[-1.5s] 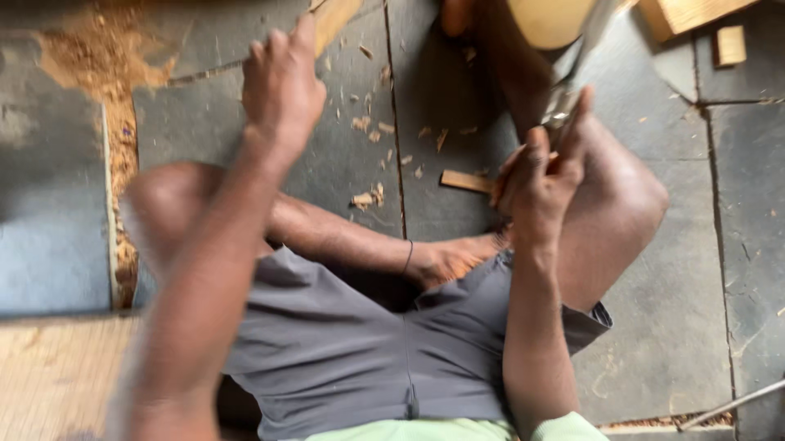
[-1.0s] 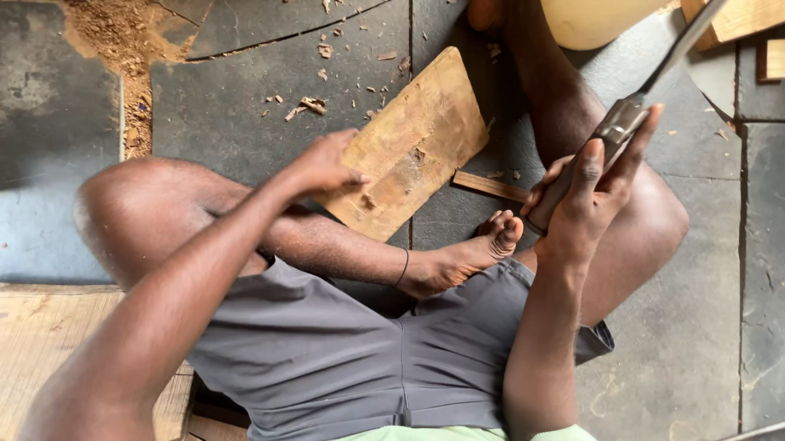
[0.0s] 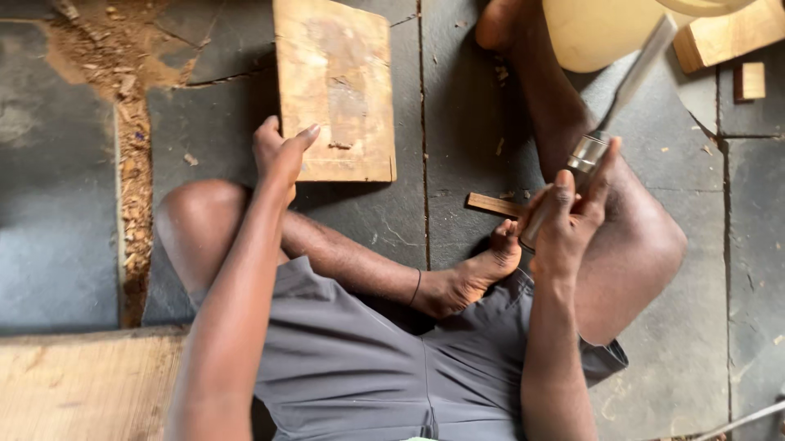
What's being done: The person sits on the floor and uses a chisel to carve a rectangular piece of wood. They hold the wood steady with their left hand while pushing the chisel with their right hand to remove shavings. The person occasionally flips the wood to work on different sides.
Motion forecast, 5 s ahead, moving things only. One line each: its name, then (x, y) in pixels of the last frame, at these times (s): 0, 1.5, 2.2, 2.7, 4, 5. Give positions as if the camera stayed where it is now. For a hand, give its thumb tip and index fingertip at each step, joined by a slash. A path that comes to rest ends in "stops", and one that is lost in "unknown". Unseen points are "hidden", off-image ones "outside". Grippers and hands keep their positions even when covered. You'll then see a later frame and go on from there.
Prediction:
rectangular wooden board: (336, 91) (402, 117) (381, 131) (378, 127) (388, 149) (397, 128)
wide-bladed chisel: (592, 149) (464, 194) (483, 177) (451, 223) (434, 228) (433, 188)
left hand: (317, 131)/(303, 126) (387, 209)/(382, 136) (370, 122)/(368, 126) (378, 167)/(372, 156) (409, 145)/(393, 89) (426, 167)/(381, 98)
right hand: (563, 175)/(620, 144) (453, 228)/(480, 188) (482, 218)/(496, 165) (455, 256)/(460, 206) (434, 258)/(442, 216) (429, 225)/(438, 181)

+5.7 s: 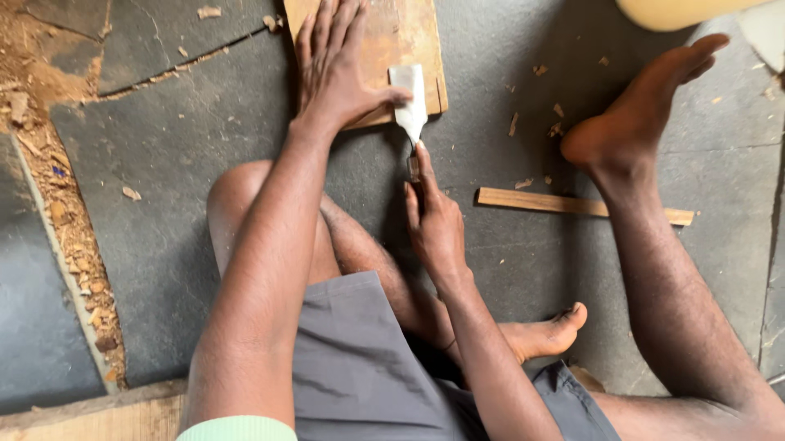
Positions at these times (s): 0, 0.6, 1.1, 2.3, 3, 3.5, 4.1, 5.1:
rectangular wooden board: (378, 43) (397, 37) (406, 44) (386, 34) (388, 43) stops
wide-bladed chisel: (415, 153) (479, 167) (476, 165) (436, 137) (439, 141) (434, 137) (432, 114) (435, 130)
left hand: (407, 94)/outside (367, 3)/outside (347, 4)/outside (392, 109)/(413, 74) (385, 117)/(412, 83) (384, 111)/(408, 78) (384, 118)/(405, 63) (386, 105)/(405, 70)
right hand: (408, 190)/(425, 145) (466, 197)/(499, 153) (464, 198)/(493, 154) (433, 178)/(449, 132) (438, 183)/(454, 138) (431, 177)/(447, 131) (430, 156)/(447, 110) (431, 169)/(449, 121)

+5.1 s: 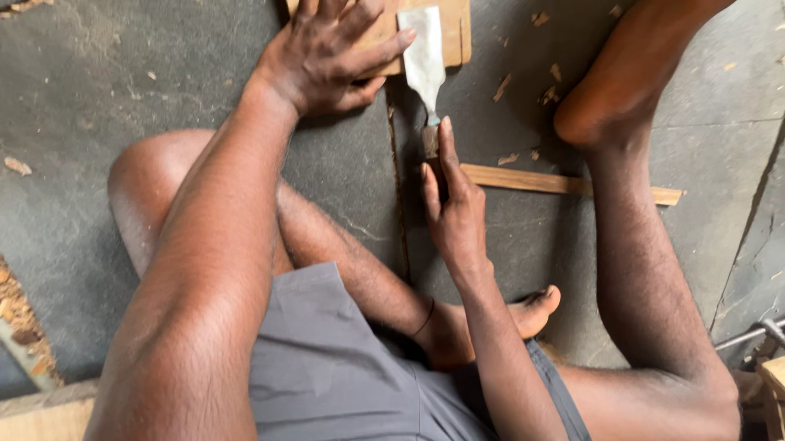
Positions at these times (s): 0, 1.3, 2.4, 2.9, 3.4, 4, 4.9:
rectangular wooden board: (388, 17) (407, 27) outside (391, 16) (386, 14) (383, 22) (380, 22)
wide-bladed chisel: (432, 123) (702, 201) (434, 134) stops
left hand: (370, 78)/(395, 37) (507, 259)/(500, 181) (384, 86)/(417, 63) (383, 90)/(410, 59) stops
right hand: (424, 166)/(450, 114) (672, 265)/(709, 202) (427, 182)/(450, 131) stops

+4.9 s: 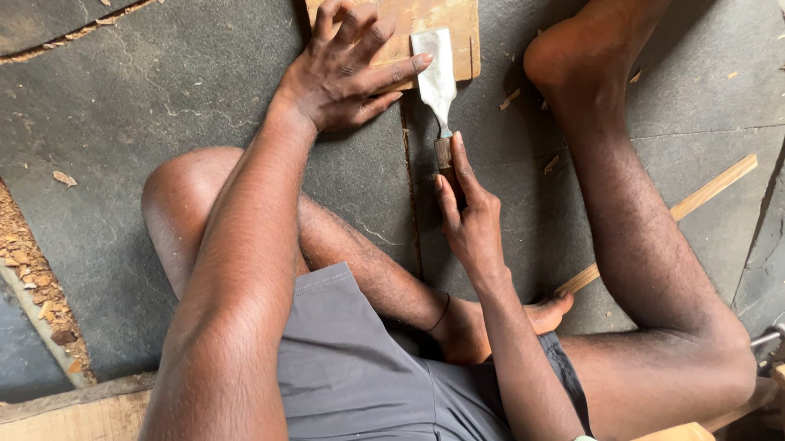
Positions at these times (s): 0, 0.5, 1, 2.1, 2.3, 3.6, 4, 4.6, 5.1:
rectangular wooden board: (397, 22) (402, 27) (400, 30) (394, 37) (394, 28) (395, 20) (392, 13) outside (394, 18)
left hand: (394, 91)/(421, 64) (389, 91)/(418, 56) (388, 89)/(413, 47) (385, 91)/(411, 54) (385, 91)/(408, 56) (387, 81)/(413, 56) (384, 85)/(410, 59) (391, 74)/(411, 41) (390, 86)/(411, 59)
right hand: (438, 180)/(460, 133) (432, 176)/(456, 128) (433, 168)/(456, 121) (432, 167)/(454, 121) (433, 169)/(455, 118) (432, 178)/(453, 132) (431, 181)/(453, 132) (428, 171)/(452, 127) (433, 181)/(455, 136)

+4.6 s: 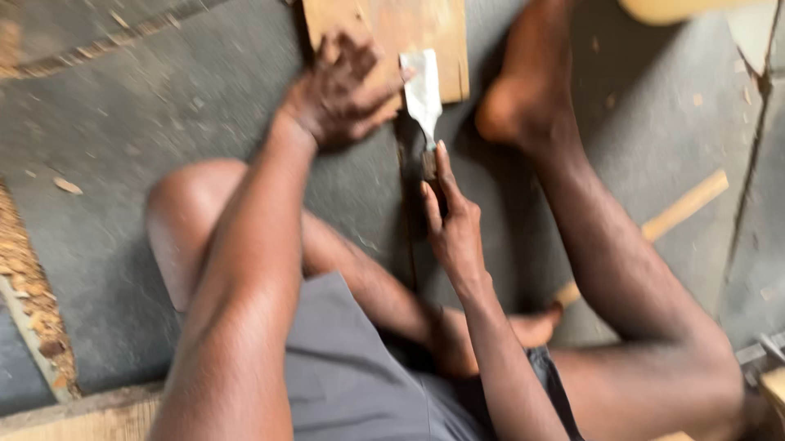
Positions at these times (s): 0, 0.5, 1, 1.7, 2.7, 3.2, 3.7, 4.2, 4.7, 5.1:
rectangular wooden board: (388, 29) (392, 47) (397, 26) (397, 30) (399, 24) (398, 25) (383, 13) (389, 32) (388, 27) (393, 32)
wide-bladed chisel: (429, 147) (432, 156) (437, 148) (436, 166) (432, 142) (429, 137) (426, 150) (433, 158) (427, 162) (425, 156)
left hand: (387, 102)/(404, 73) (386, 112)/(405, 87) (394, 111)/(415, 73) (399, 116)/(411, 93) (383, 106)/(398, 70) (392, 116)/(404, 61) (393, 103)/(406, 72) (393, 117)/(405, 84) (383, 111)/(415, 87) (382, 113)/(413, 92)
right hand: (422, 181)/(443, 140) (427, 193)/(446, 151) (435, 195)/(453, 153) (429, 206)/(448, 162) (428, 189)/(449, 143) (422, 178)/(445, 130) (420, 184)/(438, 133) (427, 197)/(446, 152) (419, 196)/(438, 147) (419, 196)/(439, 149)

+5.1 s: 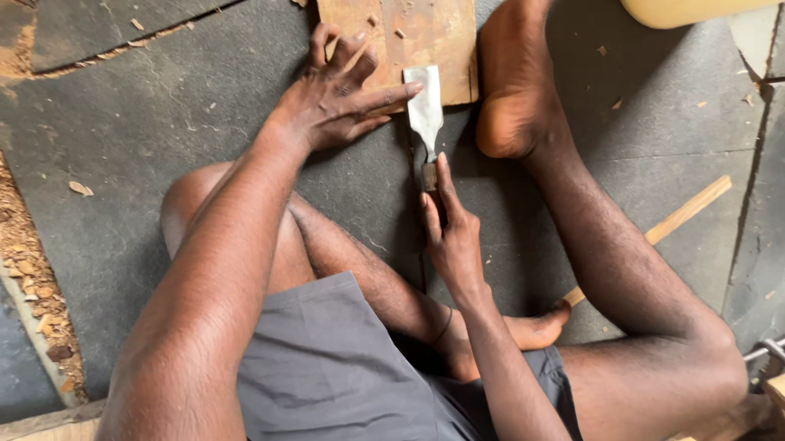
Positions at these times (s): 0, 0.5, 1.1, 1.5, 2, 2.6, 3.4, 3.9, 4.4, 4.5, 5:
rectangular wooden board: (399, 37) (401, 52) (399, 42) (396, 49) (397, 38) (399, 50) (404, 25) (408, 48) (404, 25) (413, 43) (405, 22)
wide-bladed chisel: (430, 159) (432, 154) (429, 156) (421, 111) (426, 164) (418, 153) (416, 163) (418, 163) (415, 146) stops
left hand: (387, 117)/(418, 96) (383, 121)/(410, 94) (382, 120)/(412, 89) (383, 126)/(394, 48) (388, 115)/(406, 96) (378, 117)/(396, 69) (388, 119)/(346, 10) (390, 118)/(325, 4) (393, 105)/outside (385, 104)/(337, 25) (393, 113)/outside
right hand: (425, 199)/(444, 153) (427, 194)/(446, 148) (424, 195)/(443, 150) (415, 147)/(436, 104) (421, 202)/(441, 156) (412, 194)/(433, 148) (407, 193)/(430, 151) (414, 206)/(435, 163) (410, 183)/(432, 135) (415, 192)/(436, 151) (411, 179)/(430, 134)

